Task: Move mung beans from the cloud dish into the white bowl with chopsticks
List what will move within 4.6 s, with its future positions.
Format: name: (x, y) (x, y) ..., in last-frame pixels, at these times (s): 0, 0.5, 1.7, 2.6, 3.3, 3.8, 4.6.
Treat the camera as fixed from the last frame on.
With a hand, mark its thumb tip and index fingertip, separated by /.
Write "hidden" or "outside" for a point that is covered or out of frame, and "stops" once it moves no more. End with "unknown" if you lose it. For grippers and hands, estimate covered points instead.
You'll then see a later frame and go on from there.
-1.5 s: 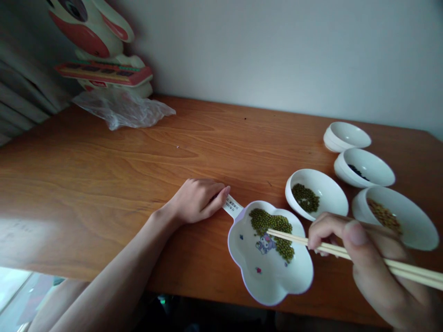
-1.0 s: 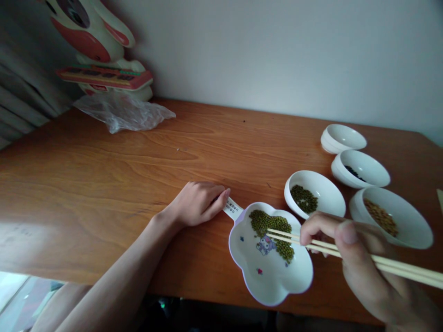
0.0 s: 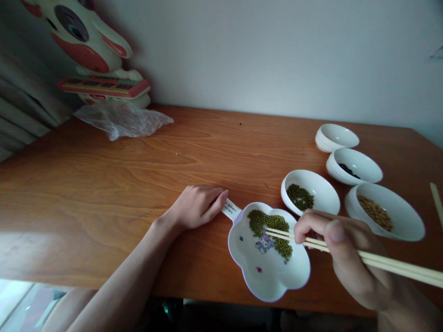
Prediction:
pair of wooden chopsticks: (354, 255) (354, 252) (356, 255) hidden (385, 261) (374, 255) (383, 238)

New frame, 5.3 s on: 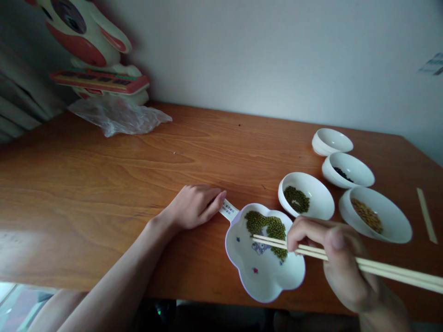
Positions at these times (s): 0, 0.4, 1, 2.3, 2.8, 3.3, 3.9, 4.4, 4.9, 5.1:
pair of wooden chopsticks: (349, 261) (349, 263) (359, 243) (355, 265) (357, 261) (392, 228) (375, 268) (373, 267) (373, 272) (374, 271)
right hand: (328, 236)/(296, 258) (317, 238)/(290, 258) (433, 236)/(337, 243) (322, 235)/(298, 260) (325, 231)/(296, 257) outside/(369, 222) (331, 234)/(303, 258) (330, 234)/(301, 257) (323, 234)/(300, 258) (328, 236)/(301, 259)

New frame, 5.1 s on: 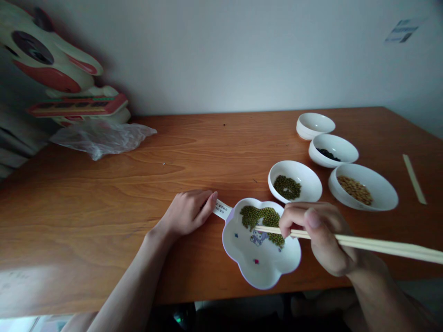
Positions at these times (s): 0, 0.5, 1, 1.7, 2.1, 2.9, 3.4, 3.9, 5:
pair of wooden chopsticks: (350, 241) (347, 241) (353, 239) (348, 243) (337, 240) (386, 206) (379, 247) (358, 244) (361, 242)
right hand: (306, 217)/(290, 243) (301, 217)/(287, 241) (309, 215)/(290, 241) (339, 223)/(300, 249) (304, 222)/(288, 249) outside/(351, 206) (356, 224)/(317, 251) (311, 225)/(298, 248) (314, 222)/(297, 247)

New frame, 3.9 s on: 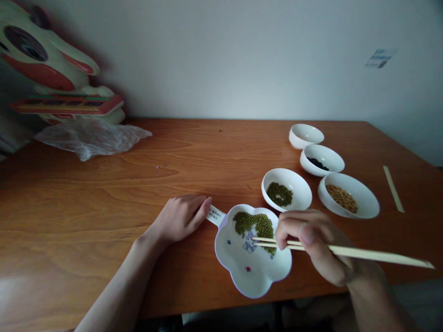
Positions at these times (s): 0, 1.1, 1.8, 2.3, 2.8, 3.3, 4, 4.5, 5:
pair of wooden chopsticks: (343, 251) (346, 248) (364, 228) (328, 250) (330, 253) (322, 251) (321, 253) (324, 252) (374, 211)
right hand: (300, 232)/(289, 254) (304, 229)/(288, 254) (398, 207)/(323, 228) (291, 227)/(277, 253) (293, 232)/(276, 255) (287, 229)/(271, 253) (290, 232)/(269, 253) (294, 229)/(272, 253) (404, 185)/(329, 204)

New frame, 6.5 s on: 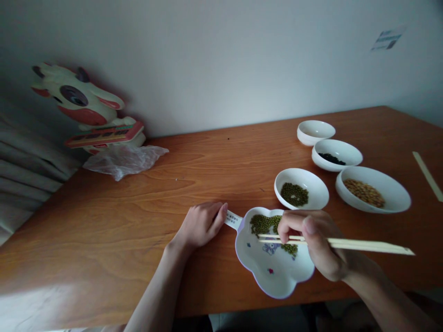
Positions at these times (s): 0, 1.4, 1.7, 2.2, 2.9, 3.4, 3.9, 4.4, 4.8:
pair of wooden chopsticks: (336, 243) (346, 235) (343, 234) (337, 232) (369, 211) (358, 230) (337, 222) (354, 223) (365, 202)
right hand: (306, 227)/(289, 249) (310, 216)/(297, 245) (309, 216)/(296, 244) (306, 215)/(295, 244) (413, 181)/(341, 212) (327, 205)/(307, 239) (307, 201)/(300, 239) (342, 197)/(312, 234) outside/(357, 202)

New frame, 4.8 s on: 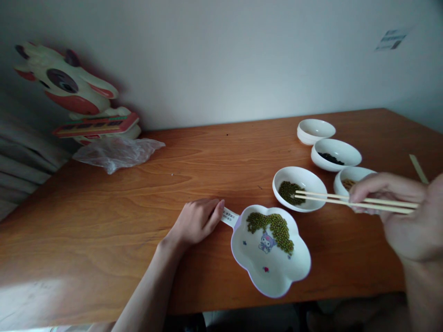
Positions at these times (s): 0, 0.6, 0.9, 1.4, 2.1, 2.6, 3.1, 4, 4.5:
pair of wooden chopsticks: (365, 203) (341, 229) (336, 226) (379, 200) (341, 230) (332, 228) (366, 212) (333, 232) (333, 231)
right hand: outside/(357, 203) (307, 206)/(292, 237) (307, 205)/(292, 239) (439, 169)/(352, 200) (309, 209)/(291, 239) (303, 207)/(288, 238) (403, 183)/(332, 212) (303, 212)/(287, 241) (306, 208)/(289, 240)

